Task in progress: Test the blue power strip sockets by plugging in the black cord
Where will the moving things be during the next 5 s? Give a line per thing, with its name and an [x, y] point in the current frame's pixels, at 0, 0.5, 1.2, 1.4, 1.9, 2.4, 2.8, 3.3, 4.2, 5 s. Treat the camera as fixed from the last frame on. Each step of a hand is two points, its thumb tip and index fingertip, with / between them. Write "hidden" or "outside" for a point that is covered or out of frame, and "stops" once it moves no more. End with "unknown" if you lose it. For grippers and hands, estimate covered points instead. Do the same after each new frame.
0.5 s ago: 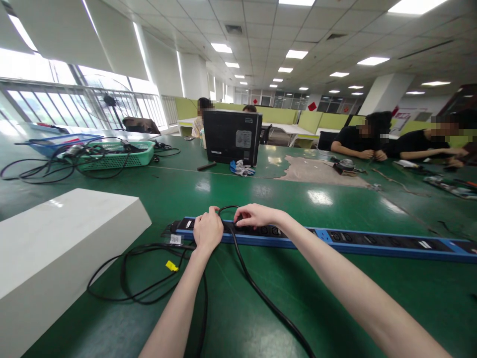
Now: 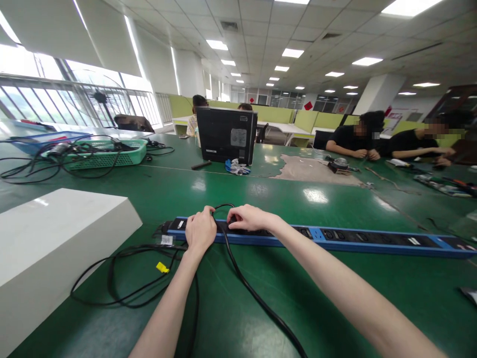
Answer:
black power cord with plug: [233, 221] [232, 223] [232, 220] [233, 220] [240, 206] [247, 220] [246, 221] stops
left hand: [210, 215]/[213, 211] [208, 214]/[210, 209] [208, 214]/[209, 208] [209, 214]/[209, 208] [208, 214]/[209, 208] [212, 214]/[213, 216] [213, 215]/[214, 218] [213, 215]/[215, 218] [214, 216]/[216, 222] [224, 215]/[224, 223]
right hand: [232, 230]/[229, 223] [229, 212]/[235, 218] [231, 210]/[233, 218] [231, 211]/[232, 218] [236, 194]/[238, 203] [246, 205]/[248, 215] [245, 209]/[248, 216] [244, 211]/[246, 216] [244, 210]/[246, 215] [239, 207]/[246, 216]

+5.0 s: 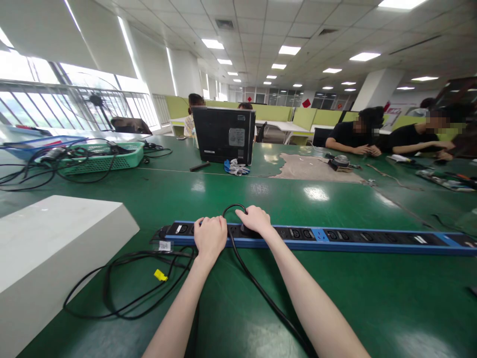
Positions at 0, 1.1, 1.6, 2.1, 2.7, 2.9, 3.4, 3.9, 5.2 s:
black power cord with plug: [245, 227] [248, 223] [288, 213] [291, 226] [303, 239] [354, 206] [303, 221] [295, 227] [289, 233]
left hand: [223, 218]/[223, 225] [223, 217]/[222, 224] [225, 216]/[225, 221] [306, 238]/[303, 227] [317, 257]/[301, 242] [333, 272]/[318, 230] [328, 282]/[311, 292] [316, 280]/[301, 290] [271, 243]/[269, 223]
right hand: [238, 209]/[246, 217] [242, 207]/[244, 216] [291, 201]/[287, 205] [306, 214]/[293, 217] [317, 247]/[304, 230] [355, 225]/[334, 207] [299, 221]/[303, 219] [296, 227]/[299, 223] [287, 233]/[286, 225]

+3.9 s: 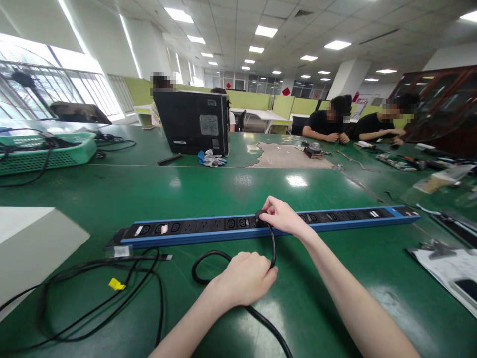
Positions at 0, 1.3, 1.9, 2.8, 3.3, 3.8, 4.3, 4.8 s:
black power cord with plug: [262, 217] [257, 223] [257, 228] [260, 233] [261, 231] [258, 224] stops
left hand: [278, 268]/[266, 278] [239, 235]/[237, 215] [238, 235]/[236, 215] [239, 236]/[237, 216] [255, 239]/[250, 221] [256, 238]/[250, 217] stops
right hand: [263, 216]/[267, 212] [253, 223]/[254, 216] [262, 229]/[251, 220] [266, 239]/[253, 221] [269, 237]/[256, 222] [266, 227]/[253, 216] [261, 228]/[255, 215] [260, 227]/[255, 214]

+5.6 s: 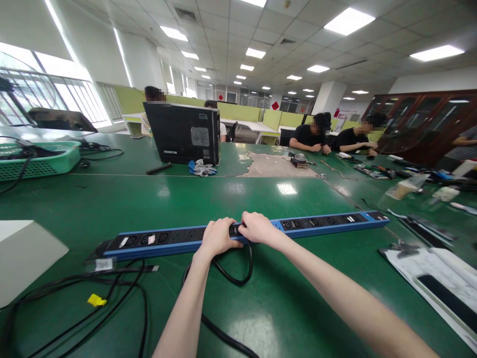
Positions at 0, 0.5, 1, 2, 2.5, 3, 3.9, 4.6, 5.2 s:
black power cord with plug: [244, 232] [243, 230] [242, 231] [295, 203] [282, 221] [279, 225] [284, 226] [279, 225] [280, 224]
left hand: [244, 245]/[237, 226] [242, 245]/[236, 226] [241, 244]/[236, 226] [246, 243]/[240, 220] [253, 242]/[251, 221] [259, 241]/[254, 221] [275, 242]/[282, 220] [270, 233]/[279, 221] [273, 238]/[269, 219]
right hand: [243, 226]/[246, 224] [242, 229]/[241, 225] [242, 232]/[239, 226] [297, 205]/[292, 202] [279, 221]/[281, 219] [278, 224]/[279, 221] [284, 224]/[289, 227] [281, 227]/[285, 234] [277, 220]/[282, 223]

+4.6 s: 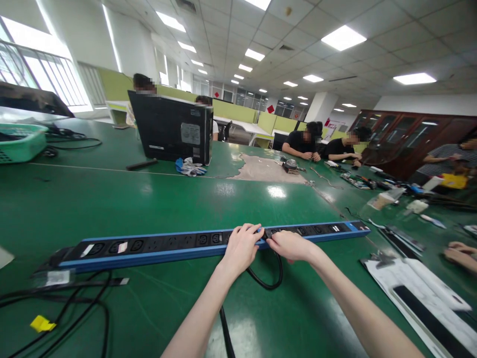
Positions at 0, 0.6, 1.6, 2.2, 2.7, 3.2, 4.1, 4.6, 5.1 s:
black power cord with plug: [268, 236] [269, 234] [273, 233] [273, 234] [273, 232] [284, 222] [313, 221] [307, 227] [306, 229]
left hand: [258, 245]/[268, 233] [260, 250]/[258, 229] [264, 250]/[257, 231] [265, 250]/[258, 230] [264, 250]/[257, 229] [264, 250]/[257, 229] [268, 247]/[260, 229] stops
right hand: [270, 240]/[274, 247] [266, 230]/[271, 234] [272, 236]/[272, 231] [273, 234]/[273, 230] [272, 232]/[271, 229] [286, 222]/[283, 215] [315, 221]/[311, 218] [308, 228]/[307, 226] [306, 229]/[309, 229]

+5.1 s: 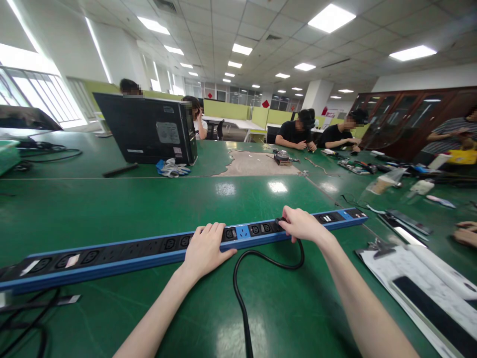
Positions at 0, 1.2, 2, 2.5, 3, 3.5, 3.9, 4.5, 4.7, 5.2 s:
left hand: [236, 249]/[228, 229] [237, 248]/[228, 228] [236, 248]/[228, 228] [237, 247]/[230, 228] [237, 247]/[229, 228] [236, 248]/[228, 229] [237, 248]/[229, 230] [277, 241]/[267, 216] [282, 238]/[272, 221] [280, 239]/[272, 221]
right hand: [282, 222]/[285, 222] [284, 221]/[293, 227] [280, 221]/[287, 225] [283, 221]/[288, 220] [282, 224]/[286, 224] [279, 223]/[281, 222] [278, 223]/[281, 220] [291, 222]/[293, 218] [288, 233]/[286, 222] [286, 231]/[281, 223]

